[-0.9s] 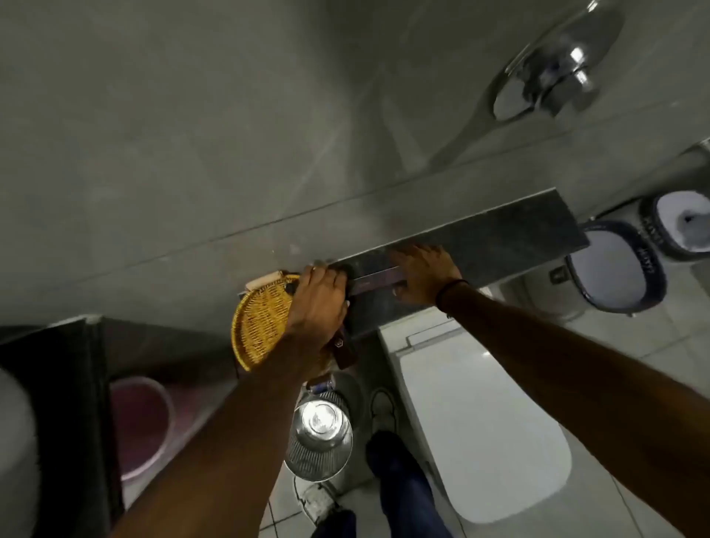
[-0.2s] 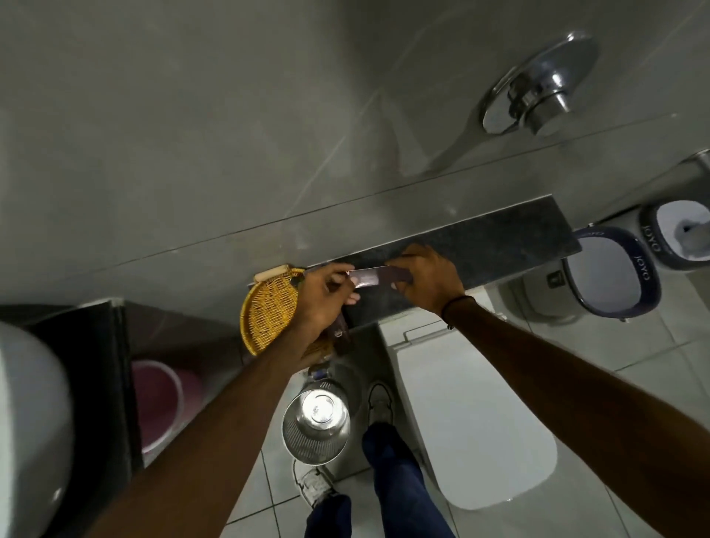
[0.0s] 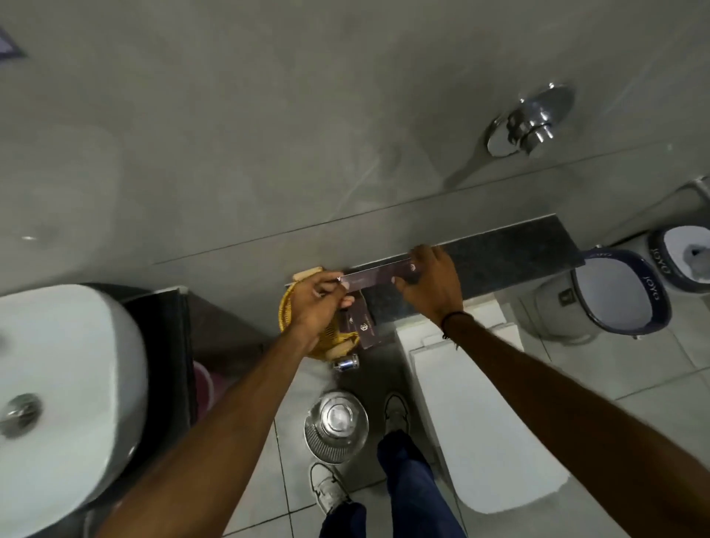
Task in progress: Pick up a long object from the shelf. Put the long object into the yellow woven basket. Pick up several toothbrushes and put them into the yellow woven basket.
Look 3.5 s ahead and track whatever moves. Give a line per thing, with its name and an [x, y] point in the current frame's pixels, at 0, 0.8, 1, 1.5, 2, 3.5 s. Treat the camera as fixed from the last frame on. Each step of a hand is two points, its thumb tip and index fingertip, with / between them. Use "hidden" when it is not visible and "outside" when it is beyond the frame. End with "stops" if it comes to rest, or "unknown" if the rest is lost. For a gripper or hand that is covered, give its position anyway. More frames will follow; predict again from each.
long brown cardboard box: [379, 274] [306, 228] [276, 252] [360, 231] [343, 412] [322, 395]
white toothbrush: hidden hidden hidden [251, 325] [250, 331] [319, 308]
small toothpaste tube with red cap: hidden hidden hidden [236, 357] [234, 364] [295, 309]
left hand: [346, 286]/[343, 278] [239, 318]/[257, 310] [233, 321]/[255, 319] [204, 342]/[219, 369] [200, 339]/[212, 372] [298, 306]/[293, 317]
right hand: [395, 282]/[410, 264] [253, 274]/[271, 275] [212, 318]/[238, 308] [336, 258]/[347, 251] [320, 432]/[330, 394] [323, 315]/[328, 313]

